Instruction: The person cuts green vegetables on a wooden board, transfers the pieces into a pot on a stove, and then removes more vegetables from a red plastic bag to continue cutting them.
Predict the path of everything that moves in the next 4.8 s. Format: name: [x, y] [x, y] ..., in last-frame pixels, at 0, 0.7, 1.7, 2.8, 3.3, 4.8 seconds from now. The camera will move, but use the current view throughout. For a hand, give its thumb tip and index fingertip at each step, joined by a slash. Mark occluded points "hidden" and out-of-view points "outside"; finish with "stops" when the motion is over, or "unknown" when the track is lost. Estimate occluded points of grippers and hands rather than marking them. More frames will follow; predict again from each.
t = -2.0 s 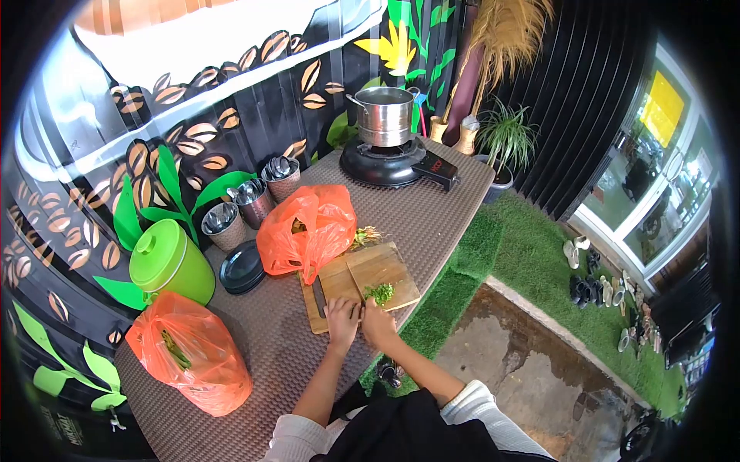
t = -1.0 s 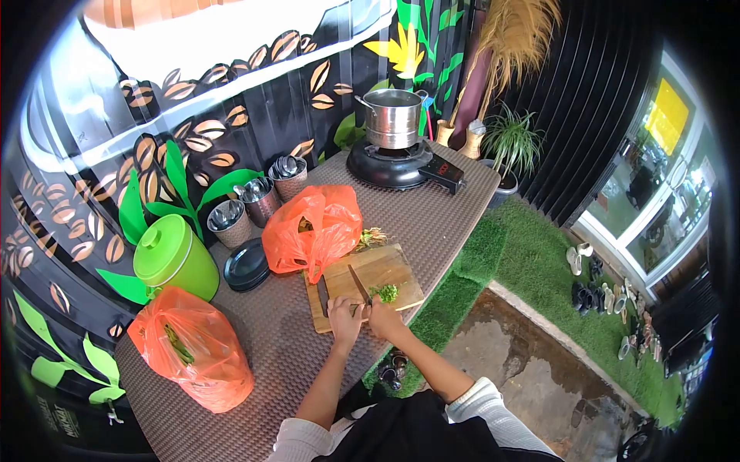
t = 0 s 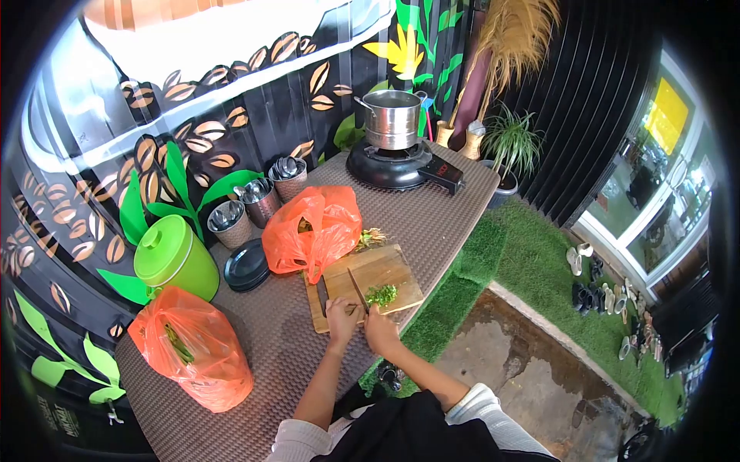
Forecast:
kitchen knife with black handle: [362, 298] [362, 298] [357, 300] [355, 297] [359, 296] [388, 292]
left hand: [359, 304]/[357, 301] [357, 306]/[355, 303] [355, 307]/[351, 304] [351, 307]/[349, 305] [353, 308]/[352, 306] [383, 302]/[385, 282]
right hand: [367, 314]/[374, 313] [365, 311]/[373, 309] [361, 315]/[370, 313] [358, 312]/[367, 309] [364, 311]/[374, 308] [396, 302]/[397, 306]

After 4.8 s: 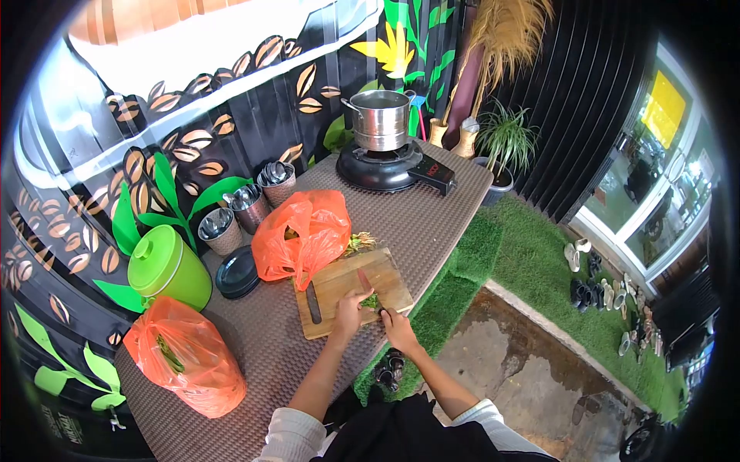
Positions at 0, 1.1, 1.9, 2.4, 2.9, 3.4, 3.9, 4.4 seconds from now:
kitchen knife with black handle: [376, 298] [399, 195] [402, 88] [401, 91] [399, 90] [402, 91] [416, 109] [410, 225]
pile of chopped green vegetables: [370, 301] [389, 193] [392, 90] hidden hidden hidden hidden hidden
left hand: [371, 308]/[373, 288] [386, 195]/[385, 189] [385, 87]/[387, 83] [399, 99]/[396, 91] [395, 93]/[394, 89] [395, 96]/[393, 94] [388, 106]/[383, 108] [341, 264]/[338, 265]
right hand: [384, 309]/[386, 312] [411, 200]/[406, 216] [406, 86]/[406, 96] [406, 89]/[405, 100] [404, 89]/[405, 100] [406, 91]/[406, 102] [423, 112]/[420, 123] [417, 228]/[417, 240]

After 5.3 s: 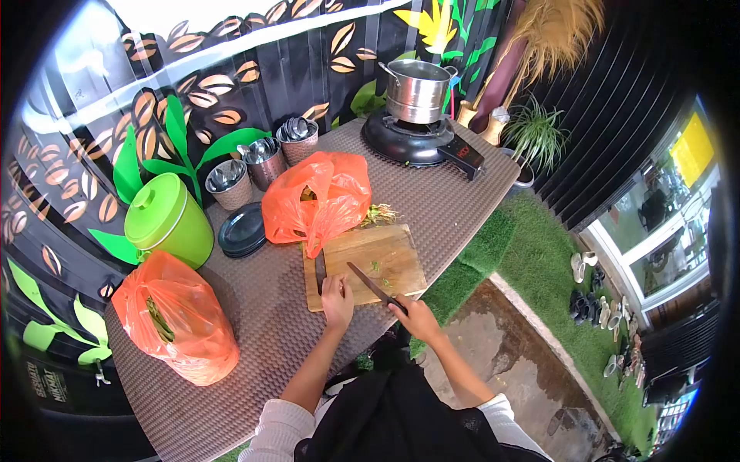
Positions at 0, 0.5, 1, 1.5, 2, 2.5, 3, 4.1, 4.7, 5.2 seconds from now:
kitchen knife with black handle: [379, 292] [409, 275] [395, 292] [389, 289] [395, 281] [453, 141] [441, 76] [436, 84] [391, 171] [392, 246]
left hand: [345, 278]/[345, 275] [367, 260]/[369, 248] [373, 263]/[379, 252] [383, 279]/[383, 266] [387, 261]/[388, 254] [448, 114]/[446, 108] [421, 58]/[426, 54] [429, 72]/[424, 70] [343, 159]/[340, 161] [323, 223]/[315, 216]
right hand: [394, 302]/[398, 299] [416, 286]/[416, 292] [396, 304]/[396, 311] [395, 302]/[394, 311] [409, 287]/[403, 299] [472, 133]/[465, 145] [454, 70]/[455, 80] [454, 82]/[452, 92] [406, 173]/[407, 186] [396, 260]/[407, 258]

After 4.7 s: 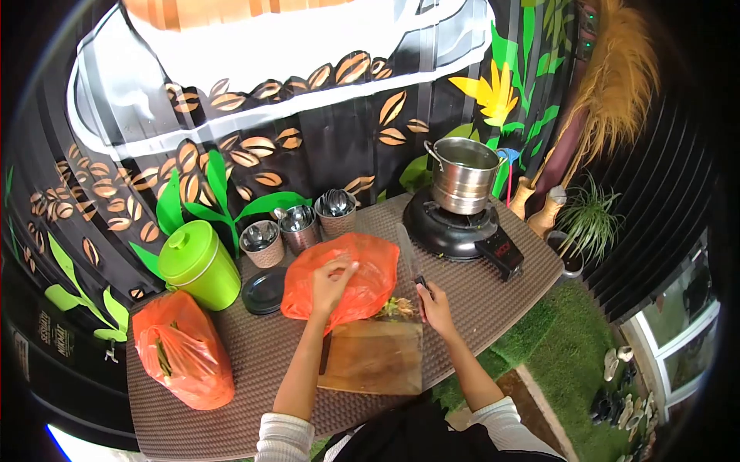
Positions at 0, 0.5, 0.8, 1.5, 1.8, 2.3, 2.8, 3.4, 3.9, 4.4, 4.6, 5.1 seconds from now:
kitchen knife with black handle: [415, 269] [402, 342] [387, 349] [392, 356] stops
red plastic bag of greens: [341, 277] [338, 279] [333, 285] [339, 264] [348, 263] [353, 270] [355, 266] [363, 263] [361, 277] [357, 274] [350, 270] [365, 281]
left hand: [353, 262]/[352, 261] [335, 309]/[329, 300] [347, 304]/[352, 298] [296, 267]/[289, 248] [307, 262]/[310, 251] [312, 246]/[322, 251] [318, 266]/[324, 263] [304, 249]/[313, 246] [319, 273]/[312, 285] [303, 265]/[308, 266] [327, 260]/[298, 260] [385, 304]/[361, 267]
right hand: [420, 282]/[420, 295] [393, 363]/[405, 363] [381, 351]/[391, 343] [393, 257]/[395, 242] [384, 252]/[381, 242] [378, 244]/[374, 250] [393, 238]/[384, 238] [419, 241]/[406, 239] [415, 270]/[423, 266] [425, 262]/[421, 262] [382, 267]/[383, 263] [397, 293]/[403, 278]

